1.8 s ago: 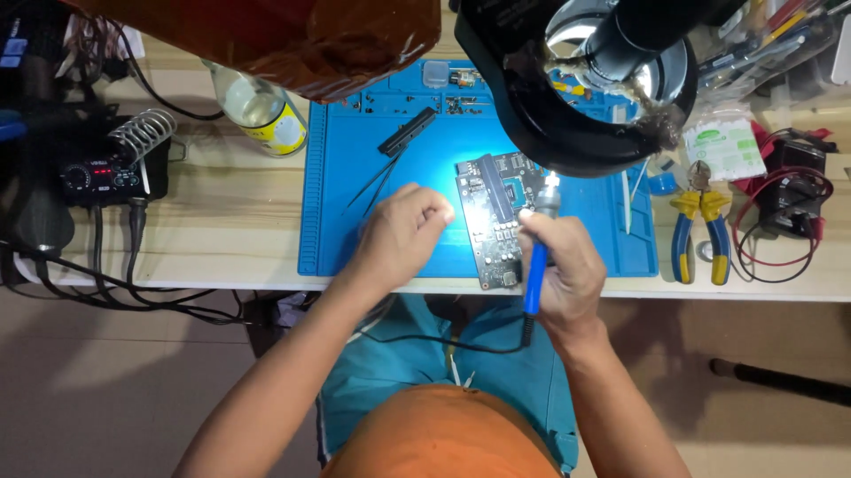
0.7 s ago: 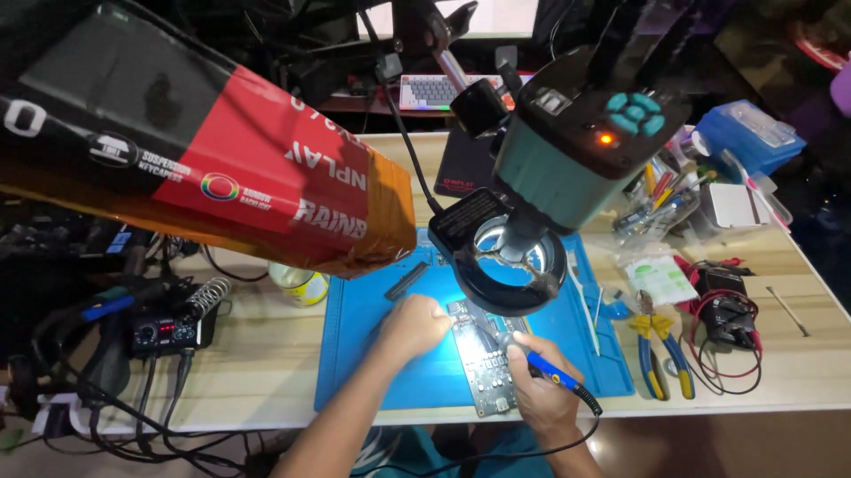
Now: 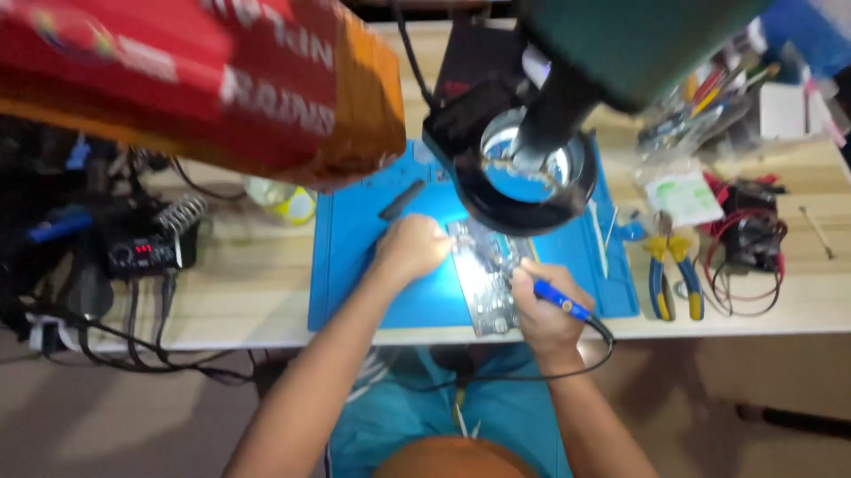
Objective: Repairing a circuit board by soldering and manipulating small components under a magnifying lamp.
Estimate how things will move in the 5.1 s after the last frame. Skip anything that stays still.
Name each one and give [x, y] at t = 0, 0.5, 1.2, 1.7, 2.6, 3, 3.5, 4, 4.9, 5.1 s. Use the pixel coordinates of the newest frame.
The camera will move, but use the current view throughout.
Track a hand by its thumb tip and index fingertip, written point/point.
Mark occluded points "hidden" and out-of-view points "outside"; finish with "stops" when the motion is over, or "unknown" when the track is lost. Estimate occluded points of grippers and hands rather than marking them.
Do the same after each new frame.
thin solder wire: hidden [459, 240] [459, 238] [460, 240] [460, 242] [461, 242] [459, 241] [459, 243] [440, 247] [438, 247]
left hand: [443, 243]/[439, 252] [441, 239]/[441, 249] [442, 243]/[443, 256] [447, 223]/[431, 245] [444, 247]/[428, 245] [444, 246]/[429, 244] [441, 246]/[428, 243] [440, 247]/[428, 246] [434, 260]/[438, 268] [434, 255]/[432, 267]
right hand: [516, 269]/[525, 264] [522, 260]/[529, 259] [518, 258]/[525, 254] [517, 262]/[525, 259] [512, 272]/[515, 269] [511, 272]/[515, 267] [512, 273]/[513, 269] stops

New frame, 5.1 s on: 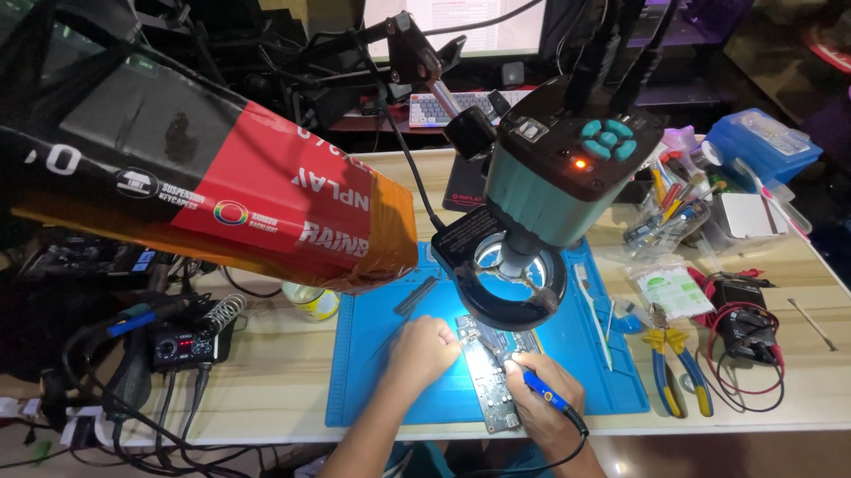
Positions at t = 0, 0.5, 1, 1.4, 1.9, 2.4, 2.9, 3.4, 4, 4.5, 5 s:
left hand: [443, 346]/[441, 357] [450, 343]/[452, 352] [452, 344]/[454, 357] [455, 343]/[451, 360] [455, 344]/[444, 361] [458, 344]/[456, 358] stops

